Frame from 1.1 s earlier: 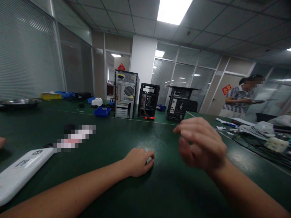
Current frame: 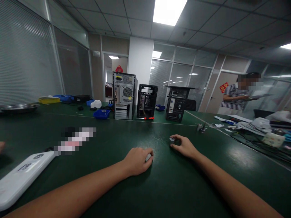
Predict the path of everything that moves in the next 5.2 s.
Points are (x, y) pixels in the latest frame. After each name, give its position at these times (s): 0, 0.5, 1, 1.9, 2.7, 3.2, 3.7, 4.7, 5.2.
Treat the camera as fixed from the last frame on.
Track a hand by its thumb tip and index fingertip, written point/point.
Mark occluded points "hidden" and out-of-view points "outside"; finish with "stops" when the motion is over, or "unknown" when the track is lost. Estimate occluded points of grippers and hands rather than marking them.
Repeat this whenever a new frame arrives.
dark gray metal cylinder part: (172, 141) (158, 156) (159, 156) (156, 156) (172, 139) (185, 141) (196, 143) stops
left hand: (153, 158)/(153, 156) (151, 151)/(148, 154) (151, 155)/(151, 153) (149, 155)/(154, 141) (138, 144)/(136, 141) (134, 144)/(129, 148) stops
right hand: (173, 145)/(170, 138) (158, 159)/(151, 153) (157, 160)/(153, 152) (152, 160)/(149, 155) (166, 139)/(166, 139) (189, 134)/(190, 136) (199, 126)/(201, 127) (197, 136)/(196, 134) (196, 136)/(195, 134)

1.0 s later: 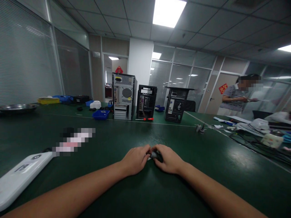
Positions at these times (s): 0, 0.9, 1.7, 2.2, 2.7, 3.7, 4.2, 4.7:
dark gray metal cylinder part: (157, 157) (154, 157) (171, 140) (182, 142) (195, 144) stops
left hand: (149, 156)/(150, 154) (148, 156)/(152, 142) (136, 145)/(135, 142) (133, 144)/(128, 148) stops
right hand: (156, 161)/(152, 153) (150, 160)/(148, 156) (165, 140)/(165, 140) (188, 135)/(189, 137) (198, 127)/(200, 127) (196, 137)/(195, 135) (195, 137)/(195, 135) (193, 138)/(193, 136)

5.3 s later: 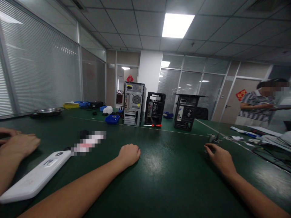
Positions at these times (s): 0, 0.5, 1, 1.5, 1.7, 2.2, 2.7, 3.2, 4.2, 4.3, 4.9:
dark gray metal cylinder part: (206, 154) (206, 154) (206, 154) (206, 154) (206, 154) (206, 154) (206, 154) (206, 154) (204, 155) (203, 155) (191, 151)
right hand: (206, 148)/(206, 146) (206, 148)/(205, 147) (206, 148)/(206, 148) (207, 149)/(207, 149) (207, 148)/(207, 148) (204, 148)/(206, 148) (205, 150)/(204, 146) (205, 149)/(204, 147) (203, 149)/(205, 152) (203, 149)/(205, 154) (194, 154)/(190, 147)

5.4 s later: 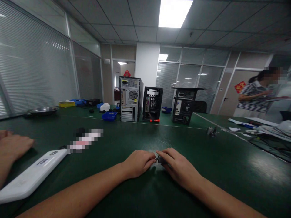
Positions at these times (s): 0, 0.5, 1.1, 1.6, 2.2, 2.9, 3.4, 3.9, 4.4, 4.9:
dark gray metal cylinder part: (161, 160) (160, 158) (163, 167) (187, 144) (197, 146) (207, 149) stops
left hand: (155, 161)/(154, 163) (154, 163)/(151, 164) (161, 169)/(156, 173) (151, 155)/(149, 152) (148, 154)/(144, 150) stops
right hand: (166, 165)/(156, 153) (165, 161)/(156, 152) (162, 171)/(159, 166) (180, 142)/(179, 144) (198, 140)/(197, 141) (211, 142)/(208, 141) (211, 144)/(209, 142) (209, 145)/(208, 144) (211, 145)/(208, 143) (208, 144)/(206, 143)

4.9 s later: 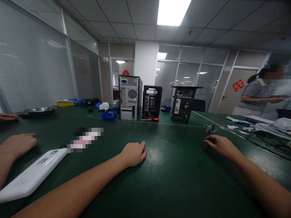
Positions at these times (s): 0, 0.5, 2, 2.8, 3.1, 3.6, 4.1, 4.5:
dark gray metal cylinder part: (206, 145) (205, 146) (205, 146) (189, 144) (168, 155) (165, 160) (168, 148) (167, 167)
small silver metal part: hidden hidden hidden hidden (150, 155) (156, 159) (150, 157) (153, 162)
left hand: (147, 152)/(144, 149) (148, 152)/(144, 149) (147, 152)/(144, 149) (147, 152)/(145, 150) (155, 157)/(154, 153) (158, 162)/(157, 156) (155, 159)/(153, 155) (159, 164)/(157, 166)
right hand: (206, 141)/(205, 141) (208, 142)/(204, 139) (205, 142)/(203, 140) (187, 145)/(184, 140) (168, 159)/(165, 142) (168, 165)/(158, 150) (169, 155)/(163, 143) (165, 170)/(160, 162)

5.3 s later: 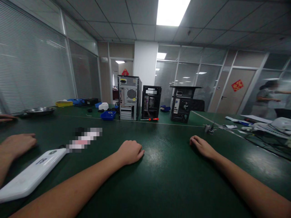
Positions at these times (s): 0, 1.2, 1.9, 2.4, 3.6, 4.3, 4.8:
dark gray metal cylinder part: hidden (201, 145) (201, 145) (201, 145) (201, 145) (197, 143) (160, 150)
left hand: (145, 151)/(138, 154) (144, 150)/(137, 154) (143, 150)/(137, 154) (143, 150)/(137, 154) (143, 150)/(137, 154) (143, 150)/(137, 154) (154, 155)/(150, 154)
right hand: (191, 139)/(190, 143) (203, 138)/(203, 139) (203, 140)/(203, 141) (202, 141)/(201, 141) (200, 140)/(204, 144) (197, 145)/(194, 139) (160, 153)/(153, 142)

